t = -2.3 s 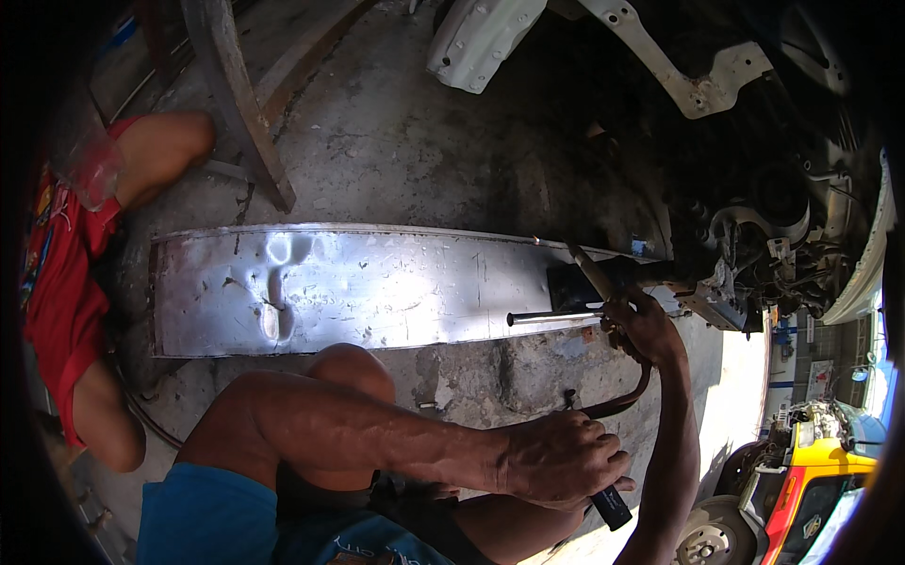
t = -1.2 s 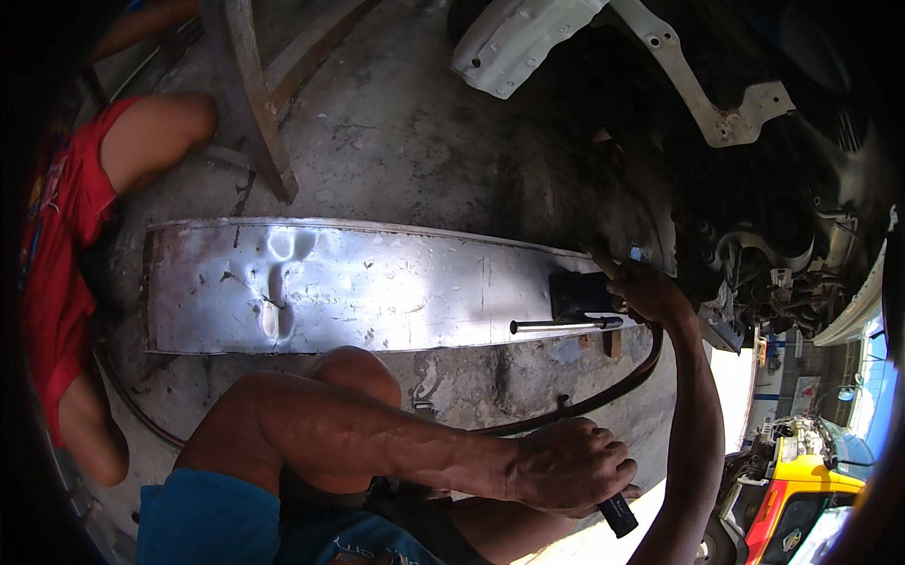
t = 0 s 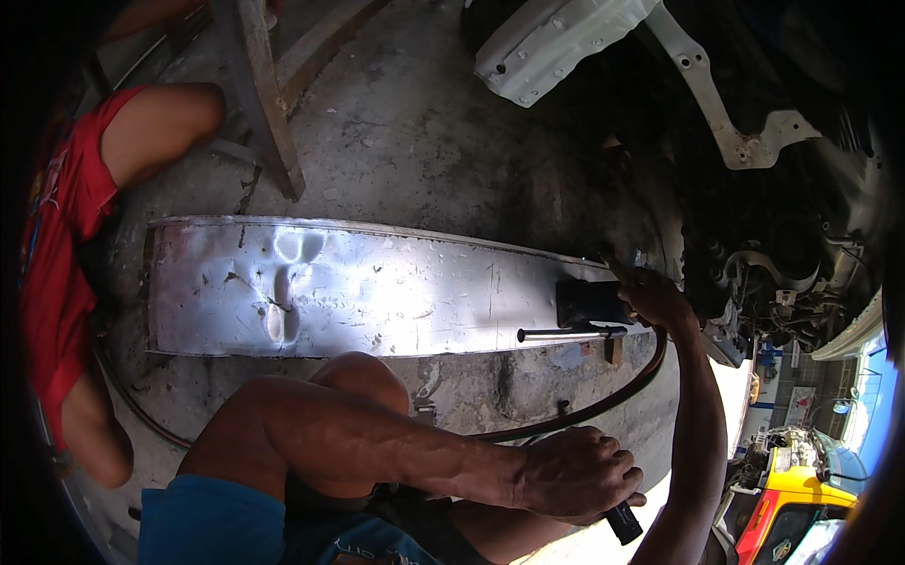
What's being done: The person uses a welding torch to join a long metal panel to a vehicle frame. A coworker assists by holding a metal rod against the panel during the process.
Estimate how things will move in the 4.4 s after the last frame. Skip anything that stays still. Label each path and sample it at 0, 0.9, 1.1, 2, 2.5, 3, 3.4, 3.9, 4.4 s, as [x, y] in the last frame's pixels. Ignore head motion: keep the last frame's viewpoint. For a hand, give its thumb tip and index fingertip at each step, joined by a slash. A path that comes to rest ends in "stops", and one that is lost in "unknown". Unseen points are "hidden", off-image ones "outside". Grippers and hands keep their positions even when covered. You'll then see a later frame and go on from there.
right hand: [626, 292]/[630, 290] [623, 292]/[615, 254] [624, 293]/[616, 254] [623, 291]/[620, 258] [624, 292]/[619, 252] [622, 291]/[617, 256] [619, 294]/[614, 260] [620, 294]/[624, 278] [619, 297]/[623, 285]

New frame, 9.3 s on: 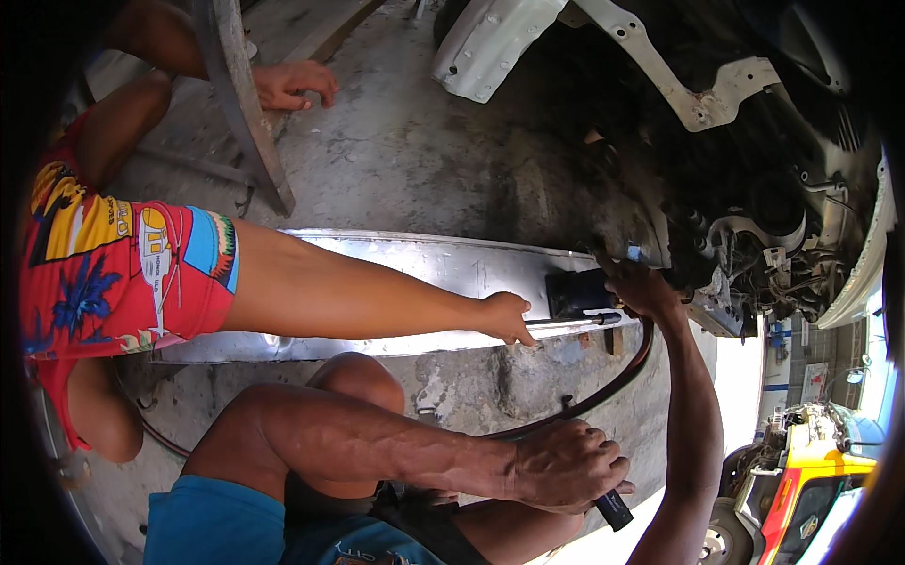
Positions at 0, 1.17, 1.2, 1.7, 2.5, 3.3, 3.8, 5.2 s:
brass welding torch with hose: [605, 261] [609, 262] [608, 262] [608, 255] [611, 256] [602, 254] [661, 291] [570, 502]
small dark lighter: [612, 507] [607, 518] [607, 518] [608, 513] [608, 516] [605, 516] [567, 532] [546, 423]
left hand: [627, 488]/[599, 470] [623, 500]/[592, 479] [623, 501]/[592, 479] [622, 494]/[591, 473] [626, 497]/[597, 476] [618, 500]/[592, 478] [563, 513]/[555, 497] [539, 430]/[539, 419]
right hand: [610, 290]/[608, 260] [613, 280]/[613, 270] [613, 279]/[613, 270] [611, 271]/[616, 268] [612, 274]/[617, 276] [605, 274]/[611, 268] [647, 342]/[655, 339] [545, 543]/[541, 531]

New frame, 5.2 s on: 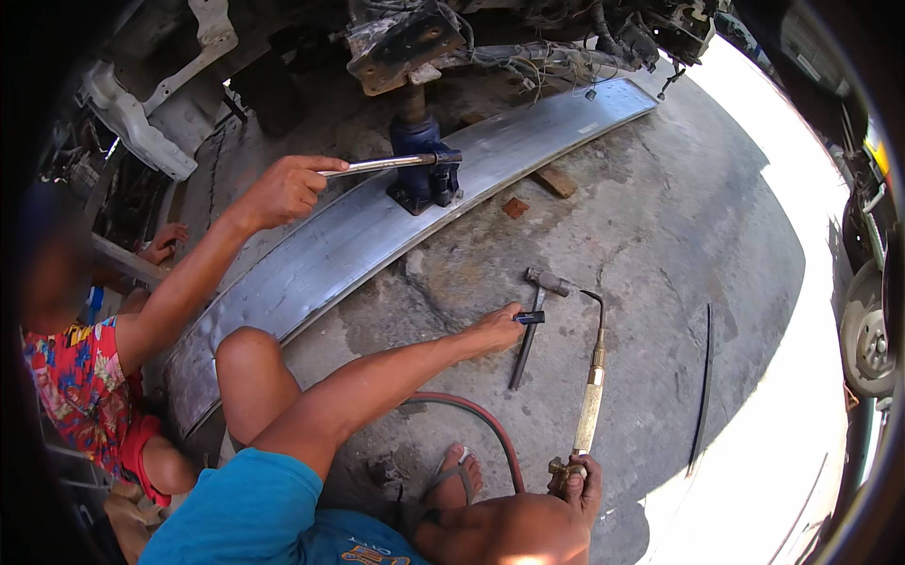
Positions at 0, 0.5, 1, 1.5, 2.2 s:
brass welding torch with hose: [591, 395] [625, 402] [587, 410] [589, 409] [657, 378]
small dark lighter: [527, 318] [529, 290] [553, 285] [570, 286] [509, 424]
left hand: [518, 329]/[522, 318] [518, 302]/[515, 293] [559, 300]/[542, 290] [592, 300]/[556, 293] [492, 441]/[481, 416]
right hand: [577, 473]/[577, 456] [566, 471]/[576, 468] [538, 477]/[545, 473] [541, 477]/[549, 472] [659, 415]/[645, 411]

